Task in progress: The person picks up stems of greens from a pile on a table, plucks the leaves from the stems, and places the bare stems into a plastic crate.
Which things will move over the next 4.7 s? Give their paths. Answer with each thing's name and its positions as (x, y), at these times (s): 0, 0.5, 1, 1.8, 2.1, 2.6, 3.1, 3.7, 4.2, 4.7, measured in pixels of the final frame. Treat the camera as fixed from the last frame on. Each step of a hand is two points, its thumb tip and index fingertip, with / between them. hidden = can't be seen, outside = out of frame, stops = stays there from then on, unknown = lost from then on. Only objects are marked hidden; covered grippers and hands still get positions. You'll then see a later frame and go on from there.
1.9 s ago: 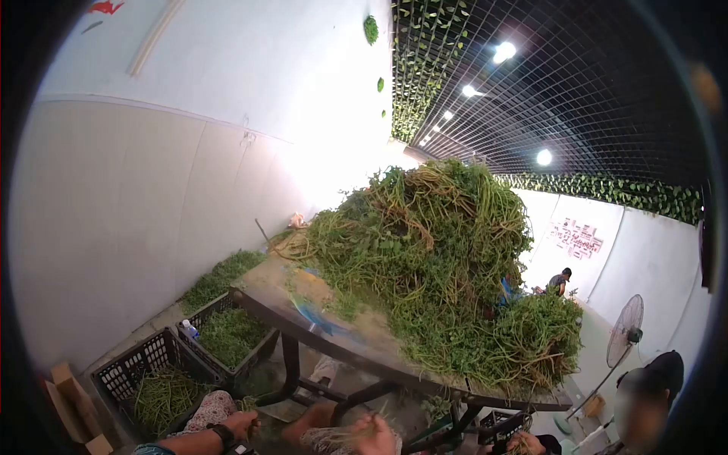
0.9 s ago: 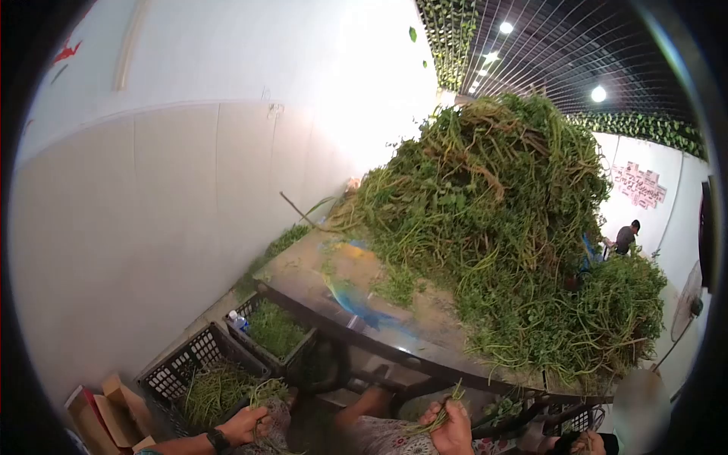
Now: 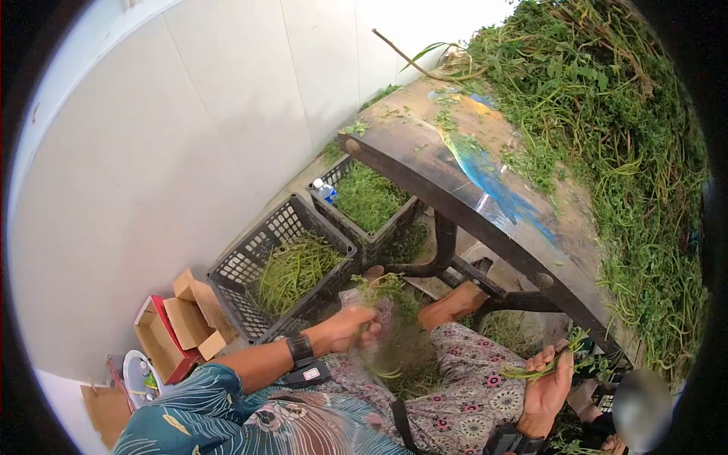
bunch of green stems: (373, 300) (383, 305) (397, 314) (430, 338) (428, 338) (477, 319) (537, 357) (493, 308) (324, 240) (334, 177)
small sprig of green stems: (544, 366) (546, 370) (549, 378) (547, 381) (543, 381) (542, 380) (557, 368) hidden hidden hidden
left hand: (374, 314)/(378, 321) (383, 318)/(386, 326) (402, 330)/(401, 340) (430, 367)/(422, 379) (426, 366)/(417, 376) (490, 353)/(487, 366) (535, 388)/(528, 395) (492, 338)/(491, 344) (337, 244)/(344, 248) (346, 175)/(352, 177)
right hand: (569, 352)/(563, 342) (569, 356)/(564, 347) (572, 367)/(568, 358) (570, 370)/(566, 361) (567, 368)/(561, 361) (563, 369)/(552, 363) (554, 367)/(547, 358) (550, 371)/(541, 365) (545, 366)/(537, 363) (538, 359)/(532, 360)

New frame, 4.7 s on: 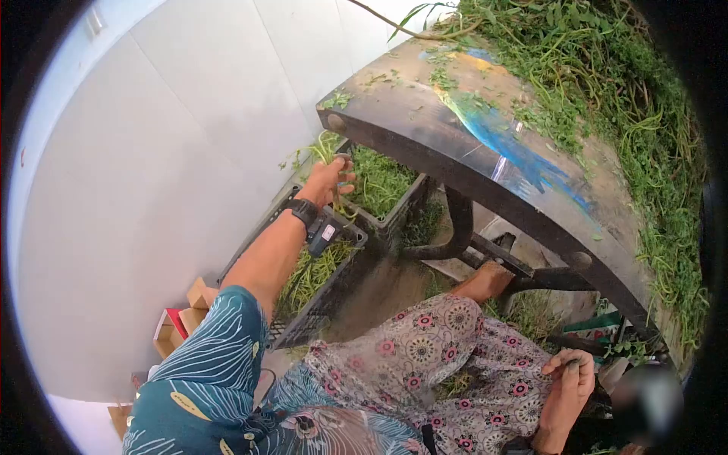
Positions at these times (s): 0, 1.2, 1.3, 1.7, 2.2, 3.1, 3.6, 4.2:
bunch of green stems: (328, 162) (589, 363) (595, 356) (564, 350) (544, 328) (531, 319) (510, 296) (535, 333)
left hand: (341, 158)/(348, 160) (534, 402)/(536, 393) (531, 399)/(535, 389) (532, 382)/(533, 381) (527, 362)/(528, 359) (521, 356)/(514, 362) (513, 327)/(513, 328) (531, 368)/(523, 374)
right hand: (576, 357)/(568, 357) (571, 374)/(559, 368) (562, 373)/(558, 359) (555, 374)/(553, 350) (565, 372)/(564, 358) (532, 375)/(537, 358) (525, 373)/(525, 362) (552, 355)/(551, 348)

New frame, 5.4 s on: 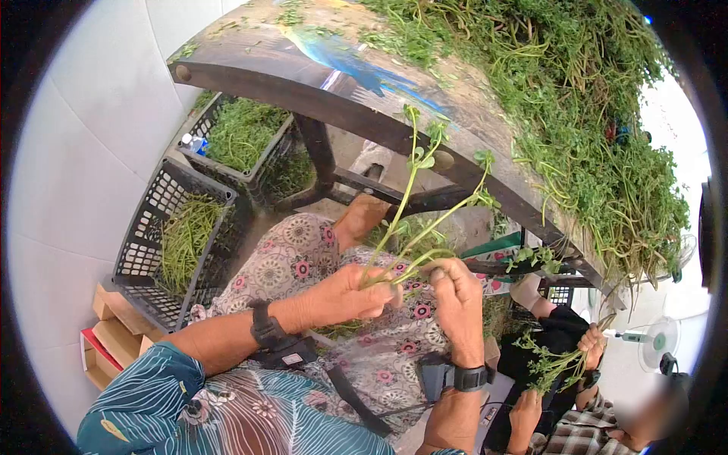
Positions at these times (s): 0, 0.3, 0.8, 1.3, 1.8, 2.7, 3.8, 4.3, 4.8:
bunch of green stems: (400, 248) (400, 254) (404, 268) (397, 265) (375, 233) (372, 237) (371, 240) (375, 241) (391, 259)
handful of plucked green leaves: hidden (478, 277) (482, 282) (486, 287) (497, 287) hidden (486, 281) (472, 291) (456, 302)
left hand: (397, 292)/(392, 309) (395, 298)/(389, 315) (402, 308)/(396, 331) (394, 302)/(390, 324) (376, 262)/(373, 284) (367, 274)/(369, 287) (369, 279)/(366, 295) (371, 276)/(368, 295) (383, 303)/(375, 321)
right hand: (438, 275)/(431, 266) (490, 258)/(478, 258) (441, 272)/(443, 251) (499, 265)/(495, 255) (512, 270)/(507, 266) (450, 268)/(449, 256) (504, 259)/(500, 256) (452, 268)/(452, 255) (489, 256)/(479, 253)

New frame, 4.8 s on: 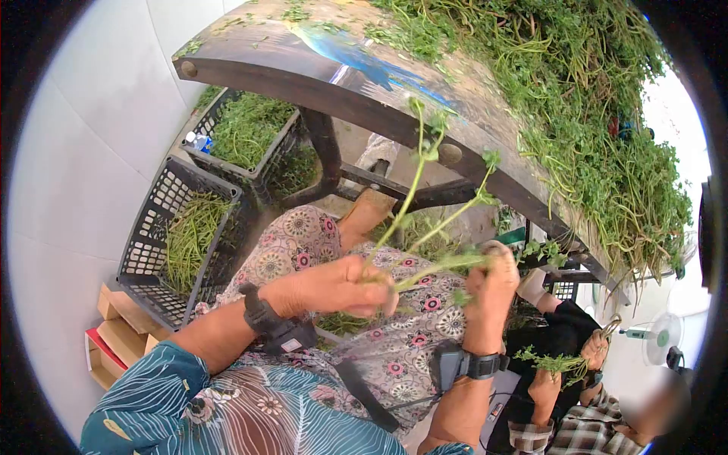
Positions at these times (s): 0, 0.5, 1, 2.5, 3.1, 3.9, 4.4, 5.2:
bunch of green stems: (400, 253) (408, 252) (418, 264) (384, 234) (392, 246) (401, 250) (412, 270) (418, 280)
handful of plucked green leaves: (464, 296) (489, 298) (440, 304) (434, 293) (478, 284) (452, 306) (427, 305) (451, 302)
left hand: (394, 296)/(386, 315) (394, 290)/(384, 305) (405, 307)/(409, 301) (388, 269)/(391, 268) (393, 283)/(392, 285) (395, 285)/(397, 288) (401, 295)/(397, 297) (393, 304)/(396, 301)
right hand: (497, 250)/(487, 246) (516, 260)/(504, 253) (441, 273)/(436, 265) (443, 267)/(442, 254) (503, 252)/(499, 249) (459, 261)/(453, 251) (439, 262)/(433, 257) (467, 254)/(464, 239)

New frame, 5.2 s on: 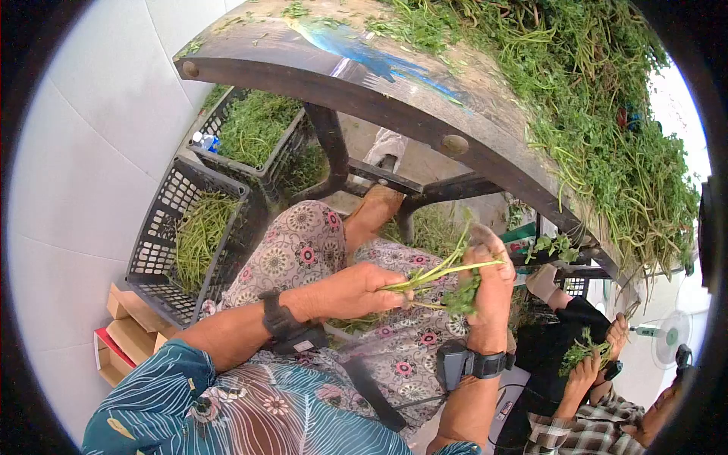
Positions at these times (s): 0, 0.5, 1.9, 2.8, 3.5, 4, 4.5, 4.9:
bunch of green stems: (427, 275) (407, 268) (323, 221) (408, 278) (369, 267) (317, 243) (168, 184) hidden
handful of plucked green leaves: (461, 298) (447, 300) (470, 293) hidden (464, 330) (493, 331) (494, 328) (492, 324)
left hand: (401, 301)/(404, 297) (391, 293)/(393, 299) (322, 180)/(346, 177) (390, 299)/(405, 283) (364, 288)/(380, 277) (299, 265)/(328, 242) (169, 199)/(173, 190) (197, 204)/(198, 191)
right hand: (477, 248)/(473, 233) (451, 262)/(454, 232) (484, 246)/(480, 243) (410, 291)/(412, 271) (495, 276)/(488, 267) (523, 285)/(514, 283) (522, 286)/(508, 271) (515, 282)/(503, 273)

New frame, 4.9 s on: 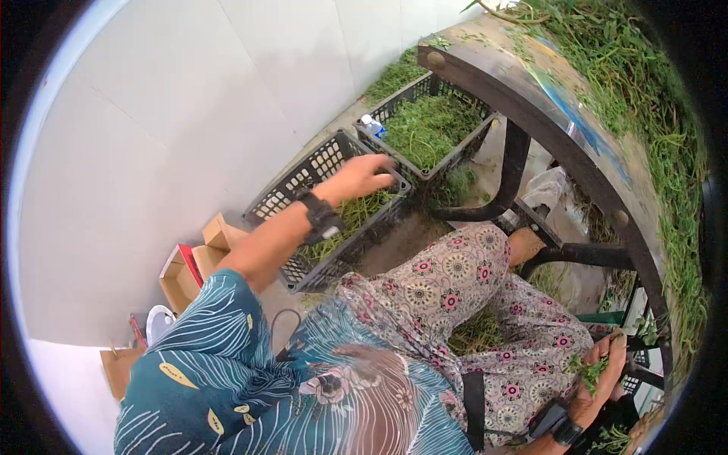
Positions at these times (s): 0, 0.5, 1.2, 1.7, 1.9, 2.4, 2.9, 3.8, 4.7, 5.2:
handful of plucked green leaves: (591, 371) (552, 346) (439, 186) (426, 154) hidden hidden hidden hidden hidden hidden
left hand: (392, 180)/(391, 169) (555, 361)/(587, 296) (448, 164)/(449, 172) (422, 137)/(433, 147) (437, 154)/(435, 147) (631, 370)/(640, 379) (612, 276)/(617, 280) (612, 324)/(617, 328) (628, 288)/(630, 289) (597, 145)/(599, 136)
right hand: (621, 339)/(612, 331) (585, 297)/(589, 287) (593, 319)/(589, 310) (600, 311)/(596, 308) (599, 311)/(595, 308) (586, 344)/(599, 316) (587, 340)/(588, 327) (592, 337)/(593, 323) (590, 352)/(595, 335) (660, 309)/(658, 297)

